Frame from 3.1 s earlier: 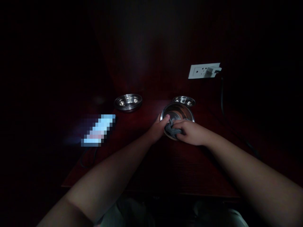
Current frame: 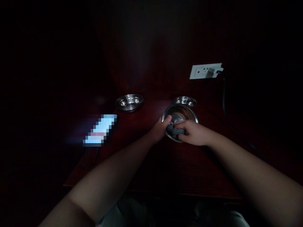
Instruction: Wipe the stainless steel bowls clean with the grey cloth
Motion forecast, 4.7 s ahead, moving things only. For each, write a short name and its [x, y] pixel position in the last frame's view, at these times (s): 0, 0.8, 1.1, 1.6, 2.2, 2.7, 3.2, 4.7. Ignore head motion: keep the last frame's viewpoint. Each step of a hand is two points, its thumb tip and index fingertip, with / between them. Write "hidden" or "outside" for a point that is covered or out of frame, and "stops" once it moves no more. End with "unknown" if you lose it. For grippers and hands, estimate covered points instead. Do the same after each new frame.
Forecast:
right hand: [179, 135]/[179, 138] [179, 136]/[178, 138] [179, 136]/[178, 138] [179, 135]/[176, 137] [180, 135]/[179, 138] [179, 134]/[177, 137] [179, 135]/[174, 136] [182, 133]/[175, 131]

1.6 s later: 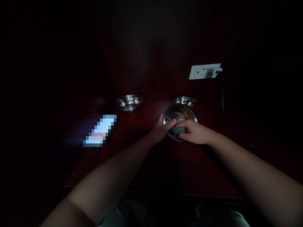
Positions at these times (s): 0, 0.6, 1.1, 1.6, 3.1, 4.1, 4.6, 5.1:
grey cloth: [178, 131] [177, 131] [177, 131] [175, 131] [177, 131] [176, 129] [174, 127] [177, 122]
left hand: [177, 119]/[173, 113] [174, 117]/[174, 112] [175, 117]/[173, 112] [173, 116]/[172, 112] [179, 122]/[172, 111] [174, 116]/[172, 112] stops
right hand: [179, 135]/[176, 137] [180, 135]/[179, 138] [179, 134]/[178, 137] [179, 135]/[174, 136] [182, 133]/[175, 131] [177, 134]/[171, 135] [179, 131]/[166, 125] [182, 127]/[173, 119]

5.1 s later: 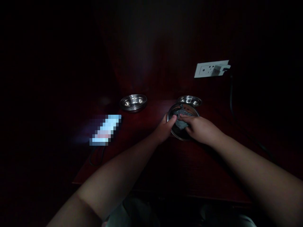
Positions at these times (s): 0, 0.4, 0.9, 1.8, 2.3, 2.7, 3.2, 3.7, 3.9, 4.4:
grey cloth: [181, 122] [183, 125] [178, 130] [181, 123] [179, 132] [179, 133] [180, 131] stops
right hand: [186, 127]/[177, 119] [186, 130]/[186, 131] [184, 136]/[176, 136] [188, 128]/[181, 123] [186, 136]/[182, 137] [184, 136]/[175, 137] [186, 136]/[182, 139] [184, 136]/[180, 137] stops

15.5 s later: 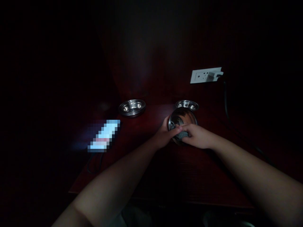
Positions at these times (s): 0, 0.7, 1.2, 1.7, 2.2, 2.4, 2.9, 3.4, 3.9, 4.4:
left hand: [183, 128]/[176, 115] [181, 125]/[176, 116] [181, 125]/[177, 117] [183, 129]/[176, 115] [182, 127]/[176, 117] [182, 127]/[177, 118] [183, 127]/[179, 119] [184, 128]/[181, 119] [179, 123]/[181, 118] [180, 124]/[180, 120]
right hand: [182, 138]/[177, 139] [183, 139]/[176, 140] [184, 138]/[175, 136] [184, 138]/[176, 137] [183, 140]/[176, 139] [183, 141]/[179, 142] [184, 143]/[181, 146] [184, 144]/[186, 146] [182, 137]/[172, 136] [186, 133]/[176, 127]

